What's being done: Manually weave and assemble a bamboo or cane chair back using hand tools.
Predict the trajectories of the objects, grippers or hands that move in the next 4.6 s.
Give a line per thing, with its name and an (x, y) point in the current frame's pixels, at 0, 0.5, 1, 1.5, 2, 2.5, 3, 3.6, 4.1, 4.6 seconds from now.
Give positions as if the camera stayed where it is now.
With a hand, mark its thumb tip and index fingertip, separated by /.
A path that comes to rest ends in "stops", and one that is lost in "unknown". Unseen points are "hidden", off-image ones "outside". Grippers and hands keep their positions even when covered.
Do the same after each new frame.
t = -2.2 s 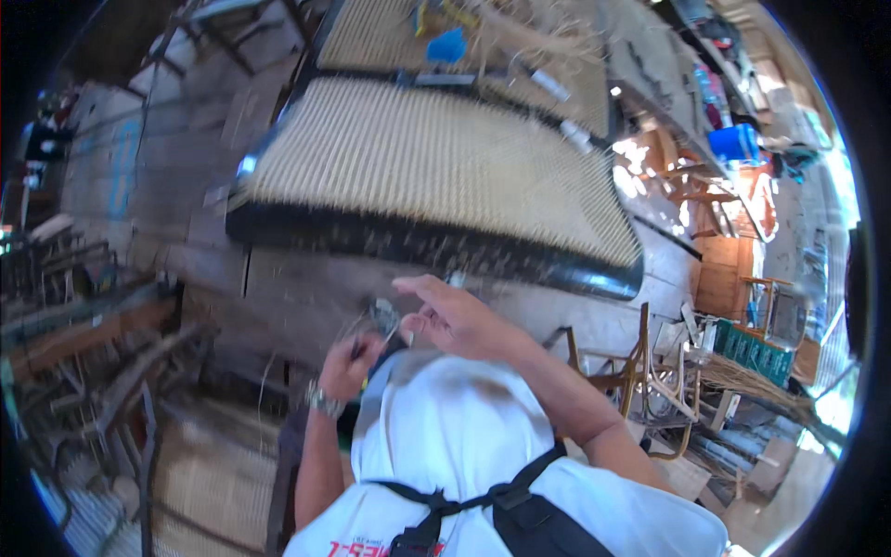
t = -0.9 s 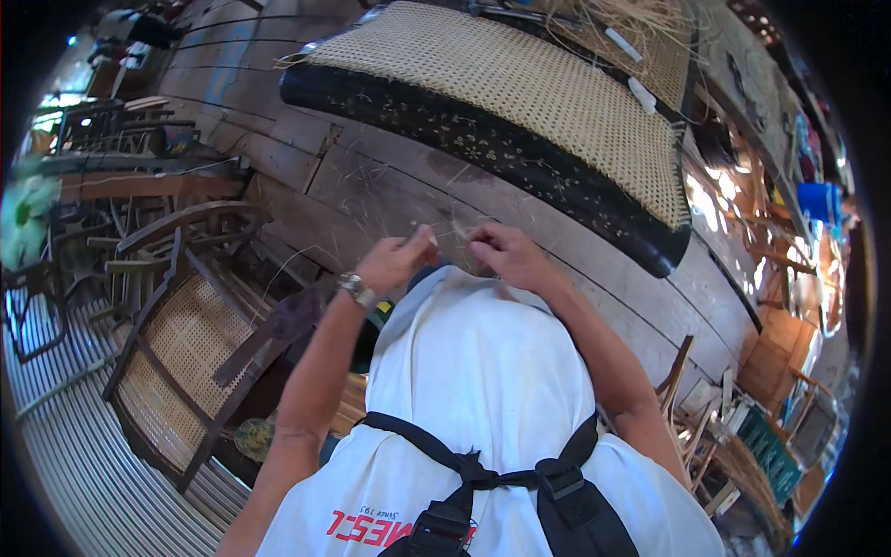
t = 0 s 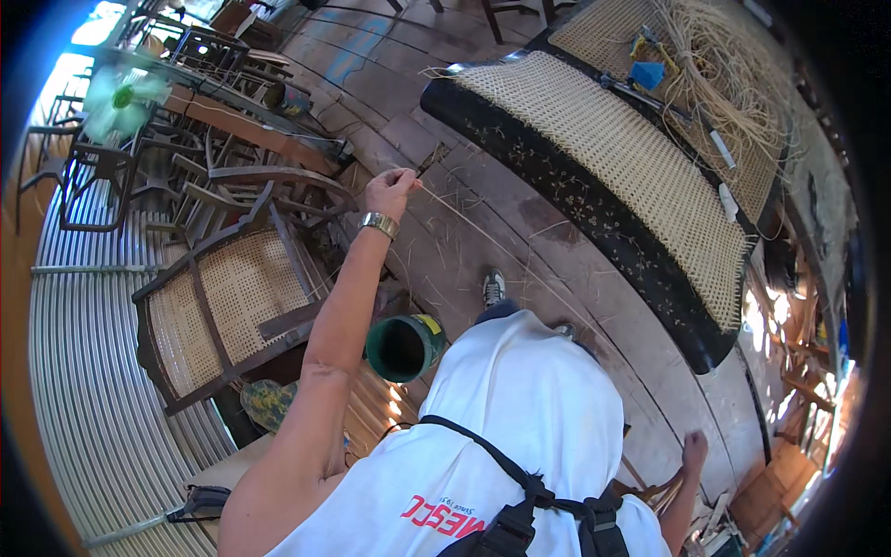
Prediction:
blue sponge: (646, 74) (646, 74) (646, 74) (646, 74) (642, 83) (704, 210) (622, 325) (651, 361) (700, 505) (612, 323)
long thin cane strand: (536, 278) (544, 311) (551, 340) (368, 245) (361, 249) (353, 254) (369, 253) (562, 277) (367, 225) (529, 305)
left hand: (413, 171)/(414, 176) (524, 283)/(514, 281) (426, 286)/(421, 287) (397, 304)/(393, 302) (423, 328)/(417, 333) (472, 284)/(461, 291) (599, 330)/(604, 330) (438, 182)/(424, 191) (192, 218)/(196, 224) (499, 316)/(494, 314)
right hand: (688, 433)/(689, 436) (596, 333)/(590, 339) (669, 402)/(667, 399) (782, 230)/(796, 224) (642, 90)/(649, 76) (731, 198)/(706, 192) (611, 342)/(626, 304) (651, 375)/(657, 358) (698, 492)/(703, 490) (603, 336)/(615, 300)

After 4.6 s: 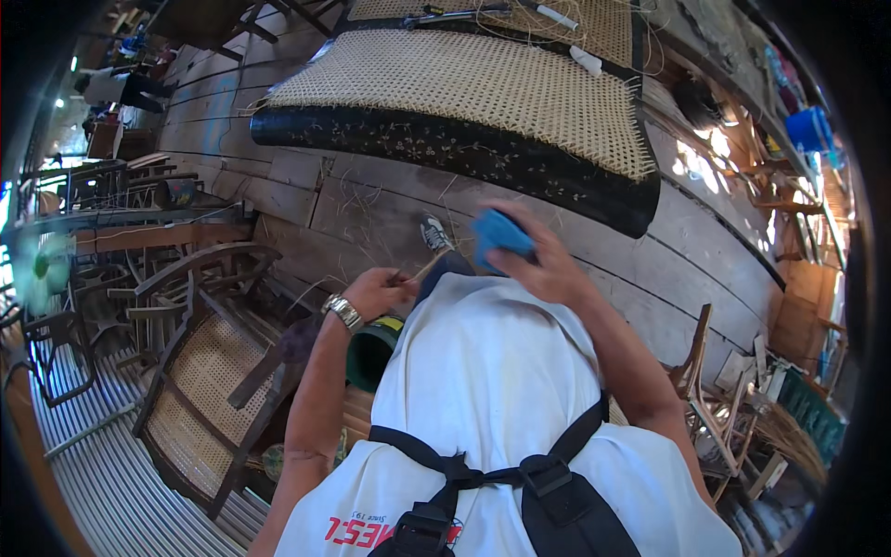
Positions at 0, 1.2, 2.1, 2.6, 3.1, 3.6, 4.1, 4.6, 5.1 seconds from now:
blue sponge: (501, 237) (640, 292) (611, 303) (744, 254) (472, 105) (441, 65) outside outside outside
small steel knife: (397, 278) hidden (270, 295) (255, 284) hidden hidden hidden (325, 219) (276, 213)
long thin cane strand: (434, 262) (310, 281) (392, 283) (307, 283) (343, 252) (354, 275) (324, 241) (377, 232) (460, 243)
left hand: (408, 286)/(407, 286) (297, 292)/(297, 302) (266, 271)/(265, 271) (268, 269)/(269, 277) (346, 266)/(348, 277) (351, 289)/(351, 293) (343, 290)/(342, 296) (340, 231)/(343, 231) (303, 221)/(303, 231)
right hand: (498, 253)/(494, 213) (630, 291)/(635, 285) (620, 317)/(617, 303) (737, 254)/(748, 246) (505, 109)/(493, 87) (451, 64)/(443, 56) outside (426, 231)/(425, 230) (671, 286)/(671, 288)

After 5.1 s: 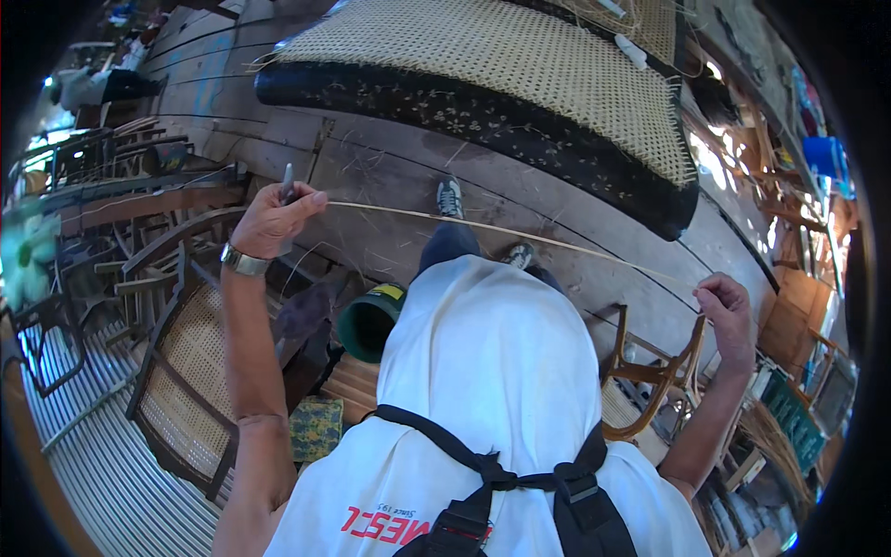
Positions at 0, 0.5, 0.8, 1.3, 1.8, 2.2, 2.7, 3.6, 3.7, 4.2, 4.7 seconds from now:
small steel knife: (287, 185) (275, 204) (365, 201) (421, 205) (484, 214) (455, 161) (466, 159) (426, 202) (432, 187) (477, 154) (434, 176)
long thin cane strand: (508, 233) (499, 235) (509, 235) (560, 231) (562, 212) (544, 228) (531, 198) (520, 178) (515, 176) (518, 157) (549, 170)
left hand: (319, 195)/(319, 206) (307, 210)/(307, 217) (400, 222)/(397, 222) (531, 246)/(522, 238) (519, 229)/(515, 234) (513, 174)/(513, 166) (518, 163)/(513, 151) (449, 210)/(460, 199) (464, 198)/(472, 187) (519, 170)/(524, 173) (446, 197)/(445, 195)
right hand: (699, 293)/(698, 294) (698, 288)/(698, 290) (647, 261)/(666, 234) (576, 283)/(575, 277) (597, 264)/(591, 271) (576, 281)/(569, 281) (548, 238)/(539, 233) (539, 228)/(531, 219) (537, 228)/(530, 217) (540, 219)/(533, 218) (565, 206)/(560, 215)

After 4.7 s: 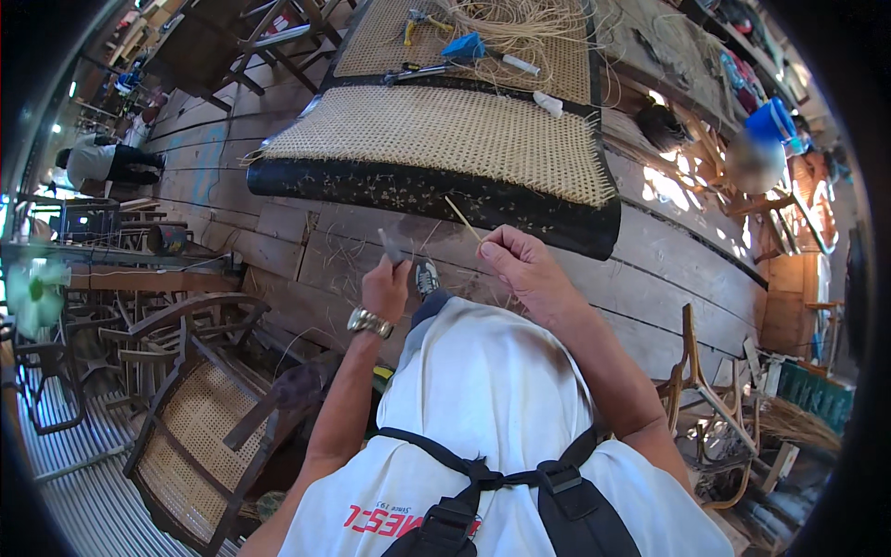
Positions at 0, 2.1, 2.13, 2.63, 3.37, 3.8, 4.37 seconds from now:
white lump of wax: (548, 103) (552, 92) (555, 92) (585, 233) (494, 253) (502, 261) hidden
small steel knife: (391, 249) hidden hidden hidden (458, 233) (414, 243) hidden
long thin cane strand: (464, 220) (290, 332) (289, 333) (388, 258) (524, 277) (470, 257) (289, 360)
left hand: (403, 266)/(402, 264) (260, 370)/(254, 373) (258, 369)/(253, 372) (437, 290)/(437, 285) (488, 262)/(480, 262) (442, 256)/(434, 257) (217, 395)/(216, 402)
right hand: (482, 247)/(481, 255) (566, 111)/(577, 111) (570, 110)/(580, 111) (607, 246)/(586, 249) (494, 271)/(489, 245) (525, 249)/(499, 254) (672, 317)/(677, 292)

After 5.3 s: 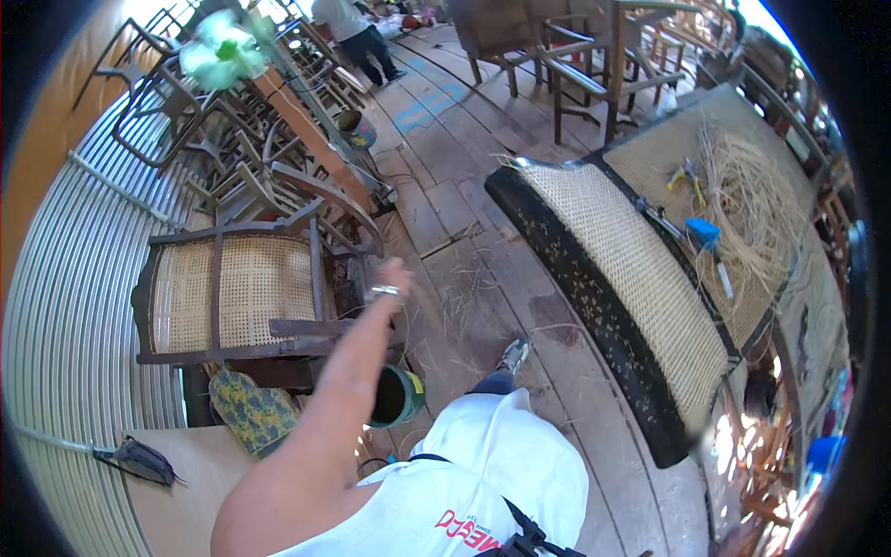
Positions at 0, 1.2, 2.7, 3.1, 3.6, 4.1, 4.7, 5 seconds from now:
white lump of wax: hidden (668, 536) hidden (627, 502) (605, 498) (596, 467) (579, 416) (543, 397)
small steel knife: hidden (529, 327) hidden hidden (601, 469) (427, 289) (487, 321) (499, 318)
long thin cane strand: hidden (568, 361) (410, 314) (502, 402) (598, 486) (480, 341) (507, 341) (521, 368)
left hand: (408, 270)/(400, 269) (550, 349)/(544, 347) (246, 184)/(241, 186) (500, 321)/(504, 305) (589, 481)/(577, 480) (438, 302)/(437, 311) (503, 345)/(506, 347) (520, 338)/(523, 343)
right hand: (704, 495)/(705, 490) (658, 531)/(663, 528) (651, 519)/(644, 524) (639, 501)/(628, 498) (627, 505)/(615, 503) outside (562, 407)/(562, 394) (520, 398)/(518, 398)

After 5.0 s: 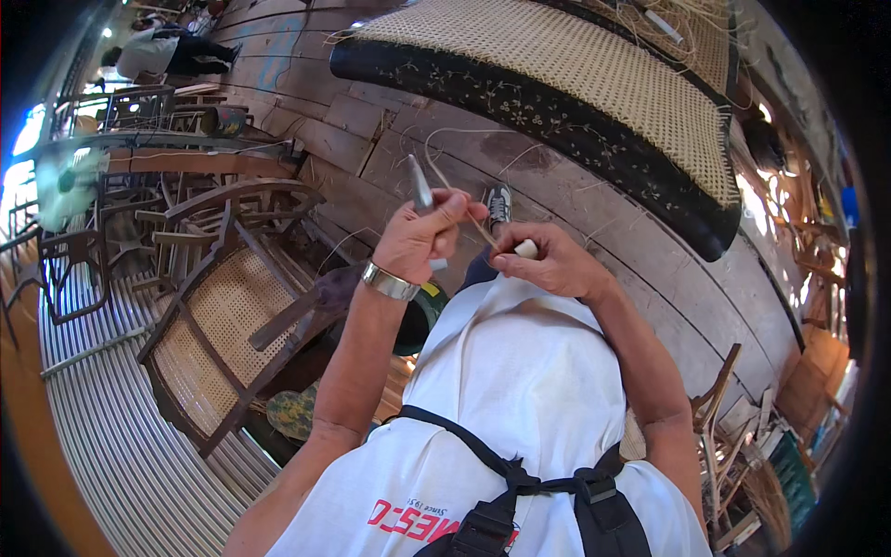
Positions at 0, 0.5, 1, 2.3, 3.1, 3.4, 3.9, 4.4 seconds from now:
white lump of wax: (526, 249) (612, 254) (582, 247) (521, 188) (517, 198) stops
small steel knife: (420, 191) (337, 156) (484, 205) (415, 163) (401, 226) (419, 194) (425, 162) (491, 234)
long thin cane strand: (480, 230) (486, 195) (540, 232) (446, 160) (449, 170) (465, 174) (459, 145) (474, 148)
left hand: (457, 198)/(466, 200) (357, 142)/(372, 151) (517, 209)/(520, 214) (459, 167)/(453, 163) (420, 222)/(423, 209) (442, 194)/(444, 192) (463, 161)/(467, 166) (484, 183)/(470, 181)
right hand: (499, 264)/(499, 265) (592, 262)/(591, 263) (560, 255)/(558, 255) (500, 198)/(500, 200) (493, 208)/(490, 207) (499, 210)/(496, 208) (503, 205)/(500, 202) (493, 199)/(495, 202)

